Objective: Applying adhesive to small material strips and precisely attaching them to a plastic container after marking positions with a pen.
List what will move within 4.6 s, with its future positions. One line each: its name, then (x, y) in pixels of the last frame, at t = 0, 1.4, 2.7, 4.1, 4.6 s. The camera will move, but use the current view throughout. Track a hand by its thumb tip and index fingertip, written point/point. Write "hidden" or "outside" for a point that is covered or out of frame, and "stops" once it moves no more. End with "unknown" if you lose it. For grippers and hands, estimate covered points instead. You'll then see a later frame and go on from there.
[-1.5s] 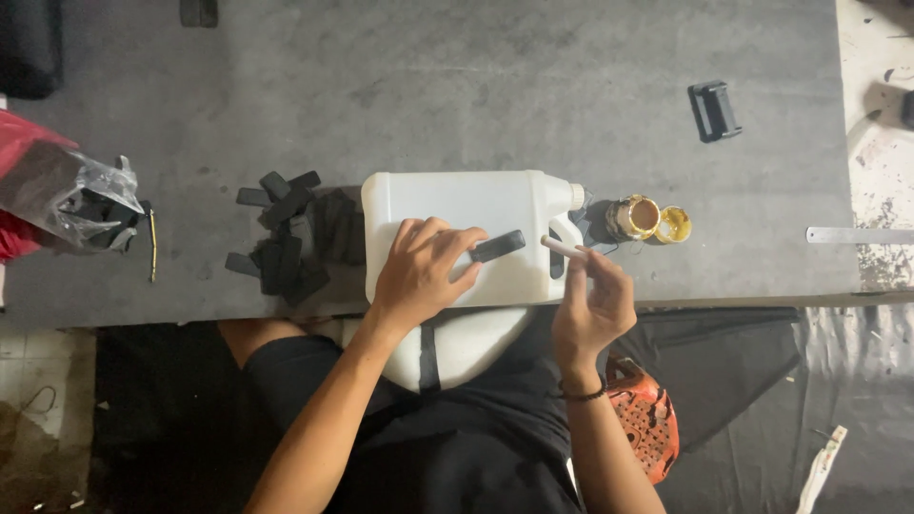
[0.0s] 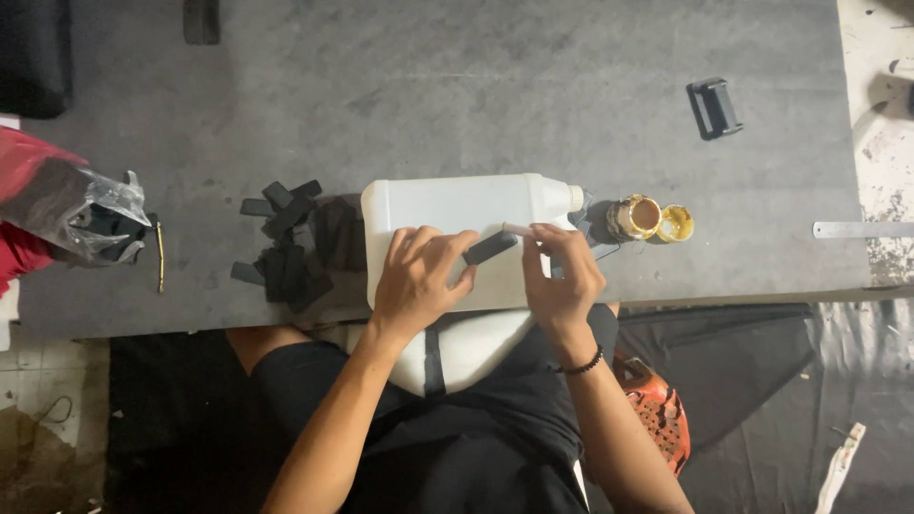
white glue applicator stick: (523, 231) (535, 258) (418, 194) stops
black rounded material strip: (490, 248) (483, 240) (220, 16) stops
left hand: (474, 264)/(477, 236) (471, 259)/(471, 239) (237, 35)/(196, 11) (236, 40)/(204, 21) (230, 48)/(200, 20)
right hand: (532, 233)/(534, 231) (548, 261)/(562, 254) (431, 200)/(440, 189) stops

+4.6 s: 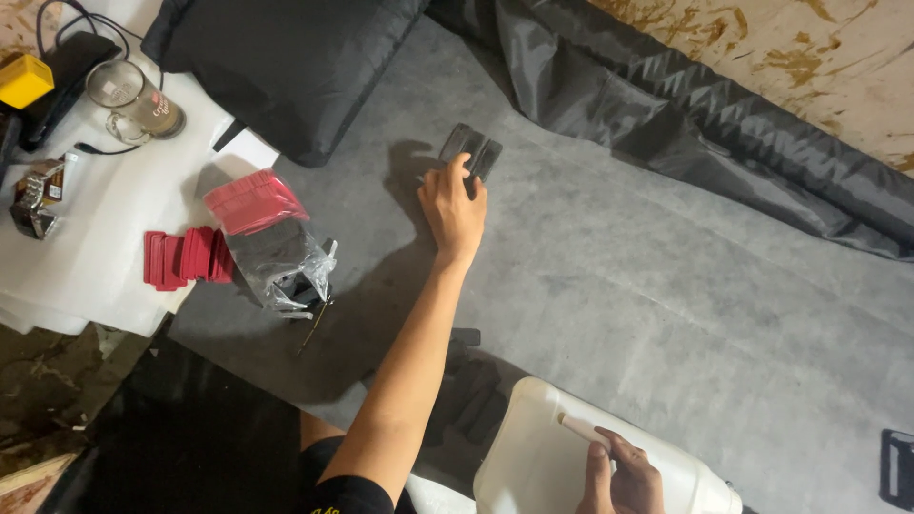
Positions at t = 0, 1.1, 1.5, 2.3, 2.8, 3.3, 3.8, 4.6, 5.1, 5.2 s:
white glue applicator stick: (584, 430) (582, 427) (582, 428) (590, 432) (637, 503) outside outside outside outside outside
black rounded material strip: hidden hidden hidden hidden hidden hidden (420, 409) outside stops
left hand: (470, 181)/(467, 159) (477, 186)/(462, 166) (480, 184)/(464, 167) (445, 175)/(439, 167) (444, 374)/(447, 385) (450, 417)/(435, 398) (427, 409)/(424, 391) outside outside outside
right hand: (596, 445)/(611, 444) (596, 443)/(610, 441) (596, 443)/(607, 441) (610, 446)/(621, 446) outside outside outside outside outside outside

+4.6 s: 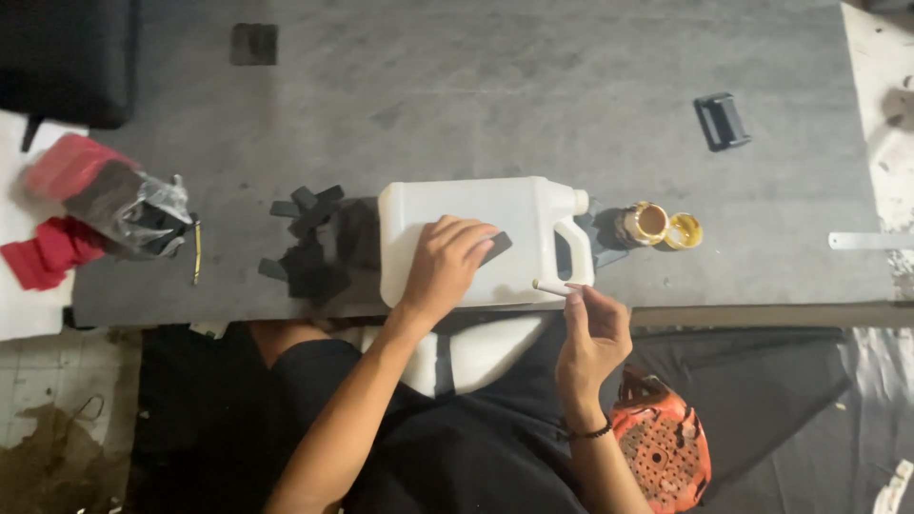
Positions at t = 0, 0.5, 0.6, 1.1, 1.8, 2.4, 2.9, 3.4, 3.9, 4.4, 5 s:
white glue applicator stick: (554, 288) (582, 285) (589, 286) (680, 242) (670, 221) (694, 222) (684, 231) (738, 230) (816, 227) (576, 257) (508, 248)
left hand: (489, 240)/(498, 232) (485, 262)/(486, 250) (486, 261)/(487, 251) (501, 267)/(504, 237) (497, 258)/(498, 237) (494, 256)/(496, 240) (493, 255)/(495, 241) (492, 257)/(492, 242) (484, 256)/(486, 244) (485, 251)/(478, 241) (483, 262)/(473, 252)
right hand: (574, 294)/(589, 288) (599, 291)/(611, 286) (606, 290)/(615, 283) (689, 247)/(705, 244) (677, 218)/(689, 213) (709, 226)/(726, 221) (694, 233)/(707, 228) (762, 229)/(780, 226) (847, 239)/(852, 242) (595, 261)/(608, 250) (518, 252)/(529, 246)

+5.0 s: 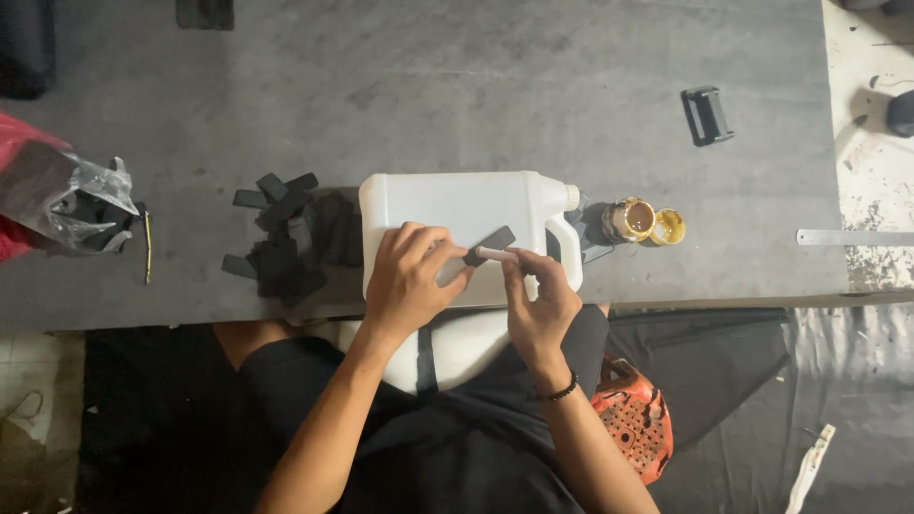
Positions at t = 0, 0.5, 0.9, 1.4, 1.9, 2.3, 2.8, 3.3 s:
white glue applicator stick: (498, 254) (516, 242) (493, 255) (487, 260) (493, 261) (515, 236) (508, 237) (493, 241)
right hand: (510, 258)/(521, 252) (523, 247)/(526, 242) (502, 260)/(507, 257) (496, 265)/(494, 265) (504, 264)/(500, 264) (525, 242)/(524, 239) (520, 242)/(515, 241) (502, 245)/(496, 249)

